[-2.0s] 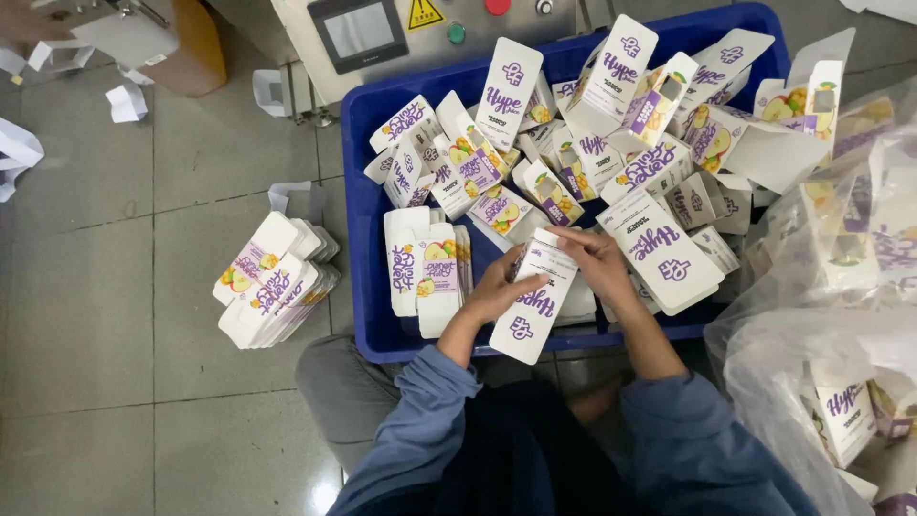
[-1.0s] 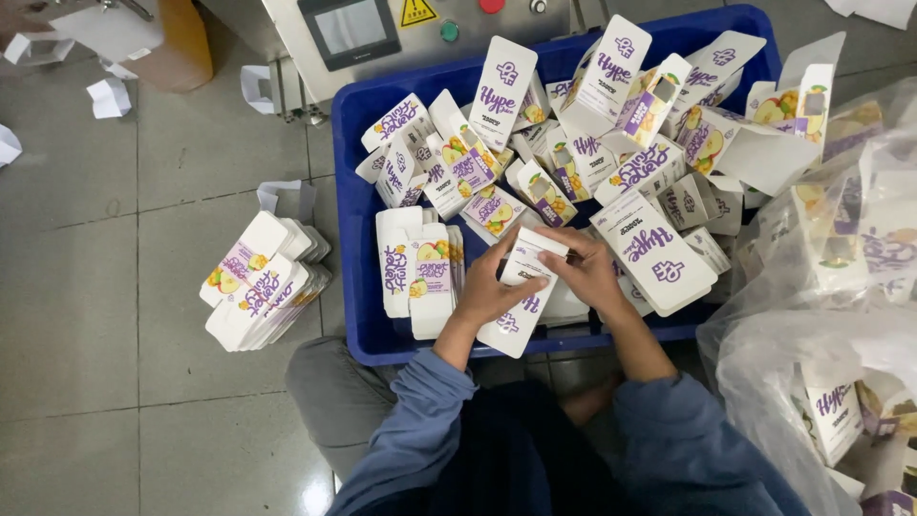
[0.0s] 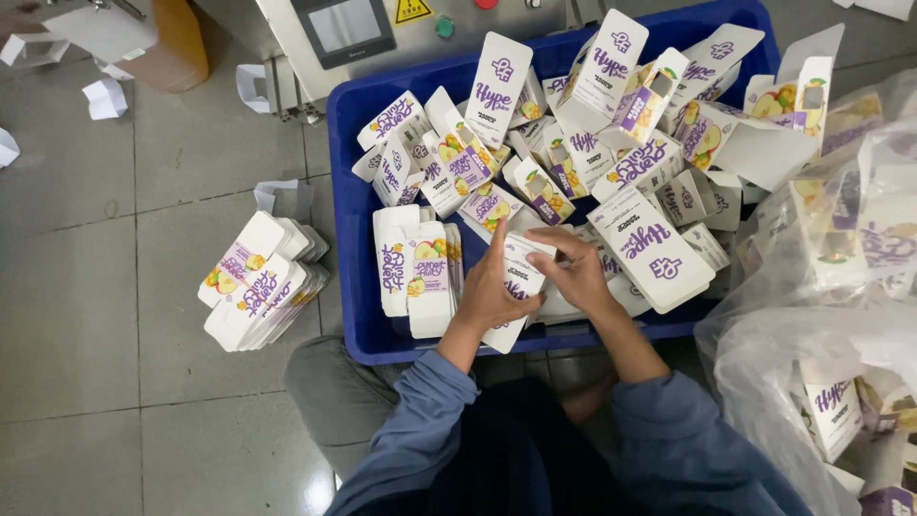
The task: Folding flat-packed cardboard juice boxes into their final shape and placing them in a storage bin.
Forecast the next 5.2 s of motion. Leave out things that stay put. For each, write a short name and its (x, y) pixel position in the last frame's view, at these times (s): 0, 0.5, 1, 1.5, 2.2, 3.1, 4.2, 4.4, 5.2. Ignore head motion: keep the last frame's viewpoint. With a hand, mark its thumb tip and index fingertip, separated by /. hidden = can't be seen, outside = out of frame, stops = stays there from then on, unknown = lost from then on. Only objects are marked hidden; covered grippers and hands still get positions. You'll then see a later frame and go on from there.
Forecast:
white and purple juice box: (516, 287) (519, 282) (505, 259) (684, 94) (737, 111) stops
white and purple juice box: (411, 268) (411, 268) (411, 268) (411, 268) (411, 268) (420, 268) (422, 268) (423, 268) (517, 220)
left hand: (547, 295)/(506, 215) (553, 288)/(507, 211) (504, 239)/(473, 210) (427, 233)/(440, 215) (456, 281)/(379, 250) (422, 281)/(397, 264) (430, 278)/(387, 262) (432, 282)/(387, 261) (530, 241)/(478, 207)
right hand: (528, 257)/(529, 237) (525, 255)/(534, 237) (511, 280)/(528, 225) (558, 244)/(566, 195) (513, 269)/(518, 277) (516, 278)/(511, 274) (515, 279)/(509, 276) (514, 280)/(508, 276) (542, 242)/(540, 230)

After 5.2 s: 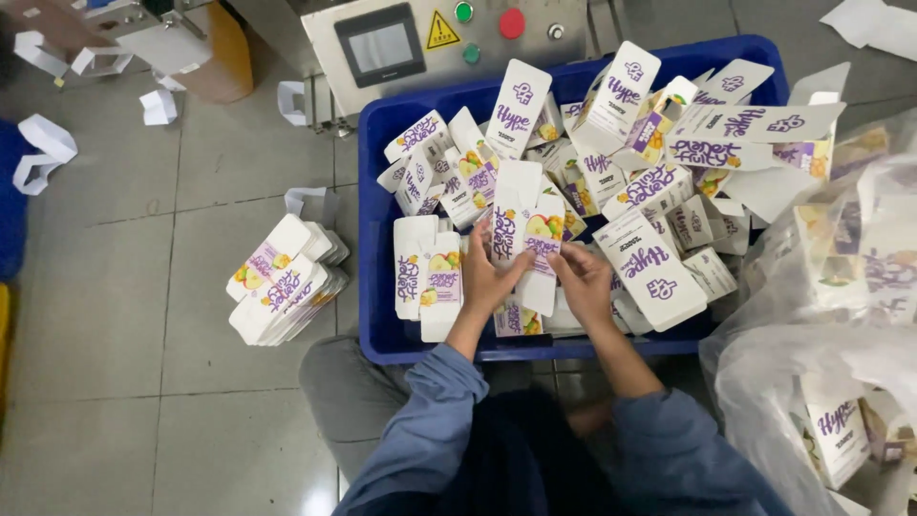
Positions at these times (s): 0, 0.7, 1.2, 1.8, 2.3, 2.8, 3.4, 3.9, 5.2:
white and purple juice box: (526, 234) (521, 247) (530, 264) (503, 251) (527, 272) (534, 297) (538, 302) (536, 309) (533, 299)
left hand: (537, 254)/(489, 220) (537, 275)/(517, 256) (498, 251)/(506, 253) (543, 275)/(514, 245) (520, 270)/(489, 221) (534, 274)/(524, 265) (535, 274)/(522, 278) (532, 269)/(505, 237) (558, 318)/(531, 244)
right hand: (549, 257)/(548, 245) (552, 252)/(548, 240) (554, 252)/(555, 243) (549, 259)/(564, 224) (545, 259)/(552, 217) (542, 259)/(540, 273) (541, 260)/(545, 273) (541, 260)/(566, 240) (558, 255)/(549, 245)

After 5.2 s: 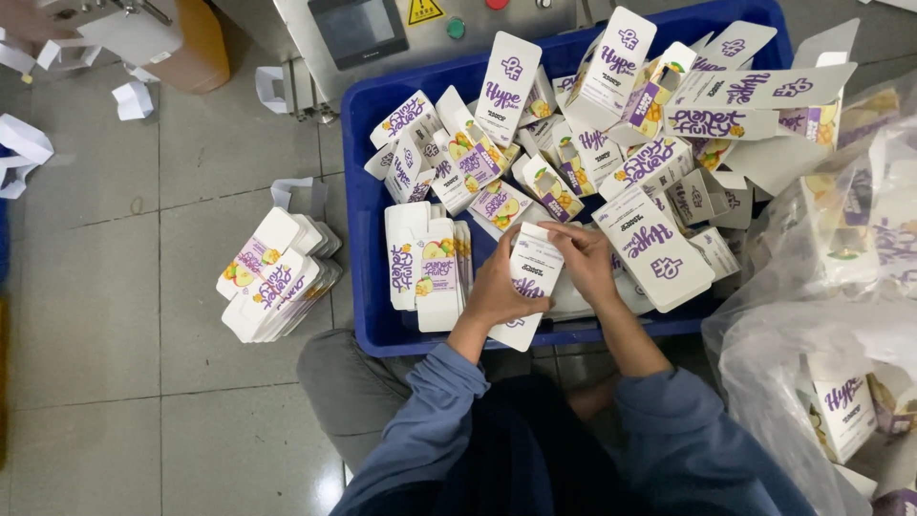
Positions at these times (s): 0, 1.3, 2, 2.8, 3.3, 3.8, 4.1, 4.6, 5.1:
white and purple juice box: (529, 282) (530, 288) (503, 249) (566, 178) stops
white and purple juice box: (421, 264) (421, 264) (421, 264) (423, 264) (482, 245) (483, 239) (506, 240) (514, 236) (492, 232)
left hand: (556, 302)/(524, 226) (555, 306)/(529, 225) (496, 229)/(464, 213) (442, 276)/(387, 257) (492, 253)/(472, 250) (474, 228)/(494, 237) (514, 228)/(499, 233) (499, 233)/(491, 227) (506, 241)/(499, 242)
right hand: (553, 236)/(544, 227) (536, 254)/(533, 235) (516, 256)/(539, 214) (511, 285)/(500, 264) (527, 257)/(523, 239) (528, 242)/(552, 222) (533, 244)/(527, 227) (534, 248)/(540, 232) (531, 251)/(523, 229)

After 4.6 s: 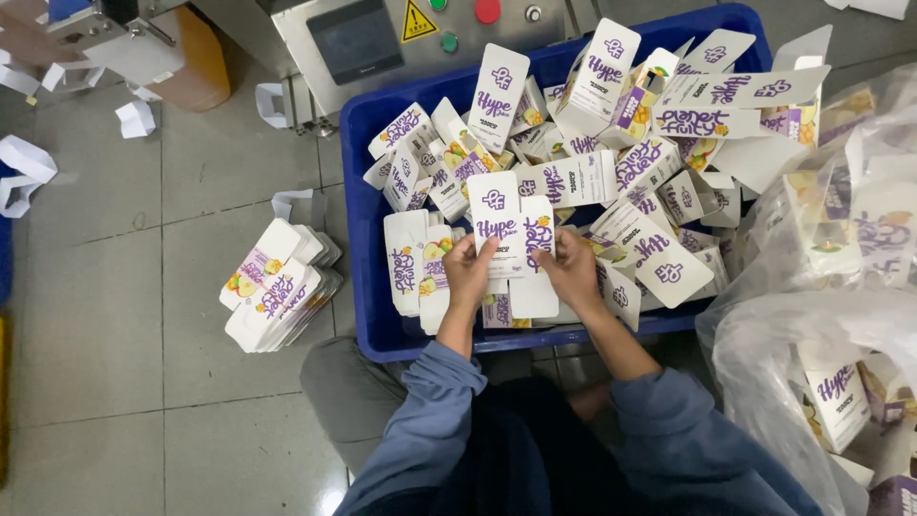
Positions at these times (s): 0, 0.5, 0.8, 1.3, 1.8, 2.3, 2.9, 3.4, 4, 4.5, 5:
white and purple juice box: (512, 242) (490, 238) (499, 255) (547, 245) (510, 258) (515, 275) (524, 293) (518, 286) (521, 292) stops
left hand: (497, 240)/(488, 233) (504, 247)/(497, 248) (469, 237)/(493, 239) (473, 233)/(481, 226) (510, 248)/(483, 216) (526, 260)/(514, 243) (510, 254)/(516, 265) (531, 271)/(520, 261) (534, 282)/(520, 253) (536, 281)/(523, 253) (526, 267)/(510, 239)
right hand: (531, 253)/(537, 237) (528, 255)/(520, 234) (518, 270)/(506, 233) (563, 262)/(555, 253) (536, 244)/(552, 212) (534, 250)/(524, 246) (529, 257)/(530, 259) (534, 252)/(563, 205) (534, 245)/(531, 234) (537, 247)/(533, 237) (525, 262)/(526, 236)

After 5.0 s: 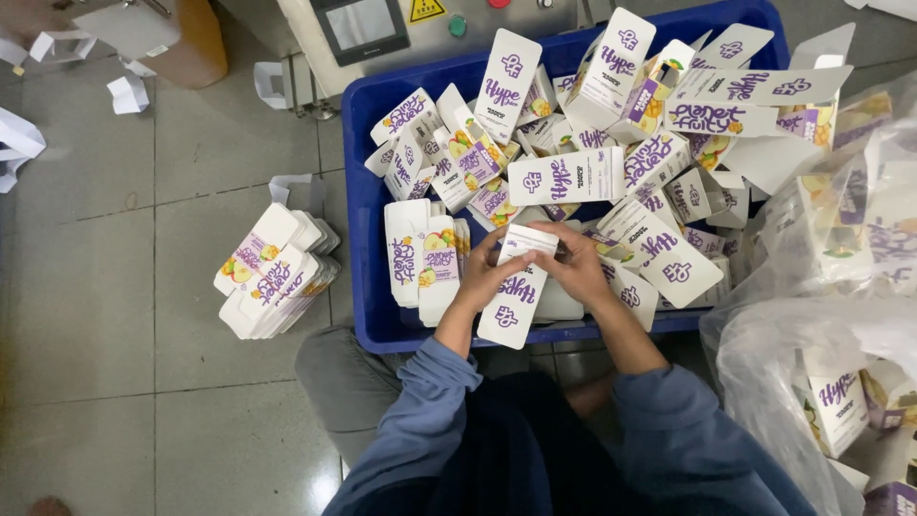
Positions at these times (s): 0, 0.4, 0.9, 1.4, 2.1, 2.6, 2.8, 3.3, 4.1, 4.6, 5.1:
white and purple juice box: (517, 285) (517, 287) (527, 291) (528, 293) (503, 264) (725, 161) (695, 163) stops
white and purple juice box: (423, 259) (423, 259) (423, 259) (423, 259) (423, 259) (423, 259) (420, 261) (419, 261) (446, 223) (472, 225) (487, 256)
left hand: (529, 259)/(513, 229) (530, 259)/(513, 220) (534, 255)/(516, 230) (532, 252)/(517, 235) (489, 228)/(473, 221) (427, 253)/(393, 238) (447, 267)/(388, 245) (449, 266)/(394, 249) (512, 239)/(463, 205) (505, 231)/(483, 226) (492, 231)/(479, 210)
right hand: (528, 254)/(530, 227) (527, 250)/(524, 230) (530, 244)/(529, 233) (529, 245)/(537, 229) (523, 257)/(530, 225) (643, 224)/(596, 193) (497, 279)/(510, 244) (496, 286)/(507, 249) (497, 252)/(500, 221) (522, 236)/(527, 216) (519, 253)/(505, 218)

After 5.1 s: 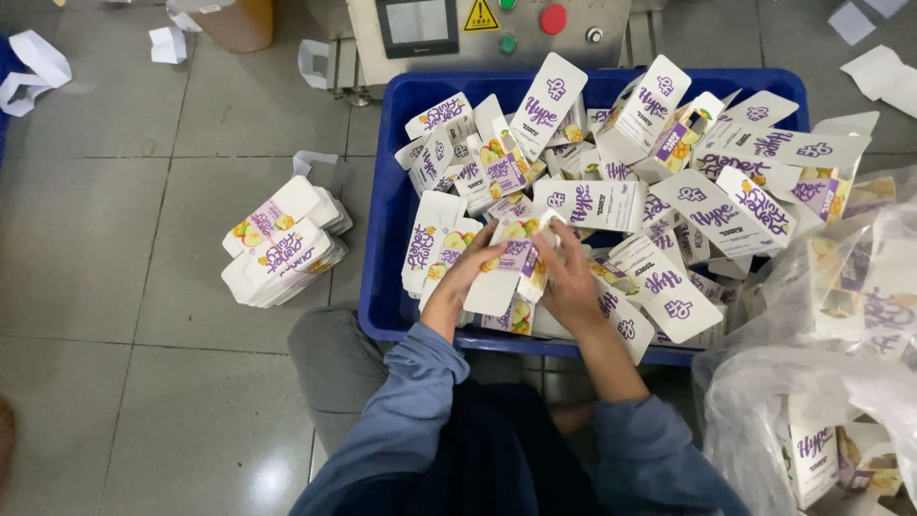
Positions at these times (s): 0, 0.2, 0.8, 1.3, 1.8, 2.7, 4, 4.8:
white and purple juice box: (513, 262) (536, 257) (532, 271) (533, 288) (522, 288) (524, 283) (525, 276) (541, 279)
left hand: (510, 242)/(497, 221) (461, 222)/(502, 237) (524, 261)/(505, 214) (539, 273)/(530, 260) (508, 247)/(522, 256) (520, 260)/(515, 238) (560, 307)/(520, 236) (546, 312)/(532, 240)
right hand: (533, 268)/(531, 231) (542, 263)/(550, 237) (546, 258)/(560, 217) (547, 254)/(541, 264) (557, 251)/(542, 253) (554, 254)/(571, 216) (543, 251)/(586, 234) (560, 250)/(558, 235)

